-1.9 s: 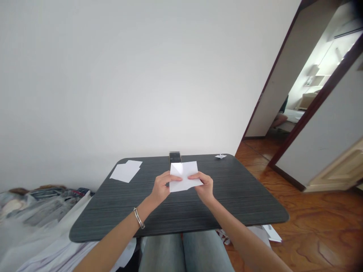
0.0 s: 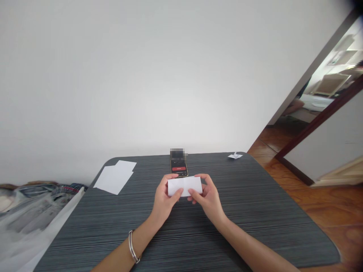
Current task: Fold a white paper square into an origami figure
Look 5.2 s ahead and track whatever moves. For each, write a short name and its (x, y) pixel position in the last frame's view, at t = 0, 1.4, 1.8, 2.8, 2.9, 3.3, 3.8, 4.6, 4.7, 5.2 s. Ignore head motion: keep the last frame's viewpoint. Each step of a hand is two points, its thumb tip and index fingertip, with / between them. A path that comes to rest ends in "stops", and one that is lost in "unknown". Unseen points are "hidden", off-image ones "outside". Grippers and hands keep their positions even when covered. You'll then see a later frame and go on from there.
left hand: (183, 188)/(177, 178) (185, 190)/(181, 183) (185, 189)/(182, 183) (184, 188)/(181, 182) (183, 187)/(178, 180) (182, 186)/(177, 182) stops
right hand: (188, 189)/(193, 177) (195, 184)/(196, 190) (195, 184)/(197, 191) (196, 183)/(199, 192) (196, 183)/(200, 192) (196, 183)/(202, 192) (197, 182)/(202, 191) (198, 181)/(202, 189) (198, 181)/(202, 189) (193, 185)/(194, 192)

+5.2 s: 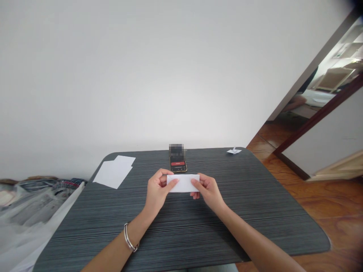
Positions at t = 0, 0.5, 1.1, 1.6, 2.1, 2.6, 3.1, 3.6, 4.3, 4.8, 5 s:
left hand: (179, 179)/(172, 177) (176, 177)/(171, 177) (175, 176)/(171, 172) (184, 185)/(176, 169) (184, 186)/(174, 165) (183, 187)/(175, 167) (182, 184)/(176, 173) (183, 185)/(178, 176) (181, 180)/(177, 177) (176, 175)/(175, 179) (177, 177)/(176, 181)
right hand: (191, 179)/(192, 186) (193, 177)/(192, 184) (192, 178)/(191, 185) (190, 180)/(190, 185) (188, 182)/(188, 186) (183, 189)/(186, 192) (188, 184)/(190, 187) (186, 186)/(187, 189) (191, 179)/(192, 187) stops

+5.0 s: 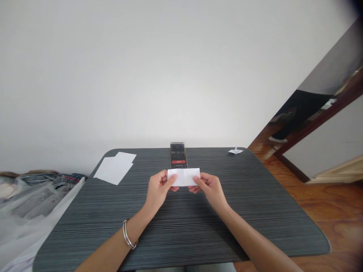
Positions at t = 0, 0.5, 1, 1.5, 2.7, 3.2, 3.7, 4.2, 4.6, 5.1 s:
creased white origami paper: (184, 177) (184, 176) (184, 176) (182, 190) (183, 194) (182, 194) (183, 193) (183, 194) (183, 193) (183, 190)
left hand: (178, 175)/(176, 179) (177, 174)/(175, 180) (176, 174)/(171, 182) (175, 190)/(171, 190) (174, 211)/(184, 202) (171, 214)/(180, 203) (165, 215)/(173, 204) (167, 219)/(175, 203) (178, 215)/(185, 205) (177, 205)/(185, 200)
right hand: (193, 176)/(193, 183) (196, 175)/(193, 182) (196, 175)/(194, 183) (193, 187)/(195, 191) (198, 209)/(186, 201) (198, 210)/(187, 202) (206, 210)/(195, 202) (203, 210)/(196, 203) (203, 207)/(196, 202) (194, 205)/(187, 201)

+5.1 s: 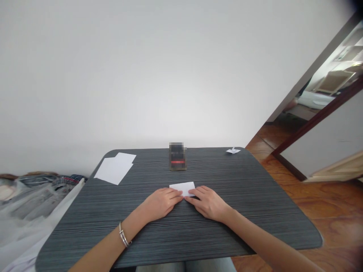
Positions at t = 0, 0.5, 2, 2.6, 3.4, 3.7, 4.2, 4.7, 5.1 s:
creased white origami paper: (183, 189) (183, 190) (184, 193) (184, 193) (191, 211) (189, 217) (191, 228) (192, 232) (193, 238)
left hand: (176, 202)/(184, 198) (174, 203)/(183, 201) (172, 207)/(183, 201) (167, 207)/(174, 203) (185, 223)/(188, 211) (184, 225)/(185, 209) (188, 235)/(185, 233) (193, 246)/(189, 234) (188, 248)/(188, 242)
right hand: (193, 202)/(186, 199) (196, 204)/(191, 201) (193, 209)/(186, 203) (204, 206)/(198, 204) (195, 215)/(196, 200) (200, 221)/(198, 210) (200, 231)/(201, 229) (200, 244)/(196, 232) (201, 253)/(197, 241)

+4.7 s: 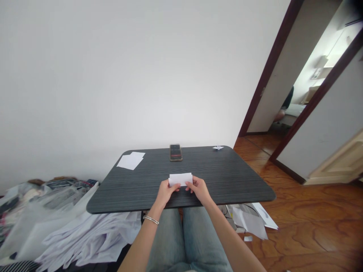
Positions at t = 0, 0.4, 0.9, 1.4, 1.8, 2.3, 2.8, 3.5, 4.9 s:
left hand: (181, 184)/(180, 182) (178, 181)/(179, 184) (176, 183)/(178, 181) (177, 183)/(179, 182) (177, 183)/(180, 181) (176, 184)/(179, 182) (177, 186)/(179, 182) (170, 184)/(174, 182) (167, 183)/(168, 177)
right hand: (185, 182)/(184, 181) (185, 184)/(184, 184) (184, 185)/(185, 187) (187, 182)/(187, 187) (188, 182)/(188, 188) (188, 184)/(187, 189) (188, 185)/(188, 191) (194, 181)/(187, 182) (192, 183)/(192, 176)

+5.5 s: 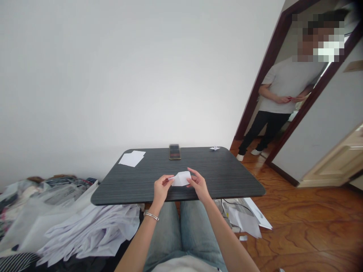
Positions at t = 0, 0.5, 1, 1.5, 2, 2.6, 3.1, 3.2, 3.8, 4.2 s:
creased white origami paper: (181, 179) (180, 180) (180, 183) (180, 183) (181, 182) (180, 183) (178, 188) (178, 189) (181, 183) (181, 182)
left hand: (174, 179)/(174, 177) (174, 180)/(175, 178) (178, 181)/(178, 181) (179, 182)/(180, 182) (179, 181)/(180, 180) (178, 181)/(180, 180) (178, 180)/(178, 184) (178, 180)/(177, 184) (181, 182)/(179, 182) (178, 179)/(178, 187)
right hand: (188, 179)/(187, 169) (187, 179)/(186, 178) (182, 182)/(183, 184) (182, 183)/(182, 186) (183, 182)/(183, 177) (183, 181)/(184, 183) (181, 184)/(182, 187) (180, 185)/(181, 188) (183, 181)/(185, 186) (184, 179)/(186, 185)

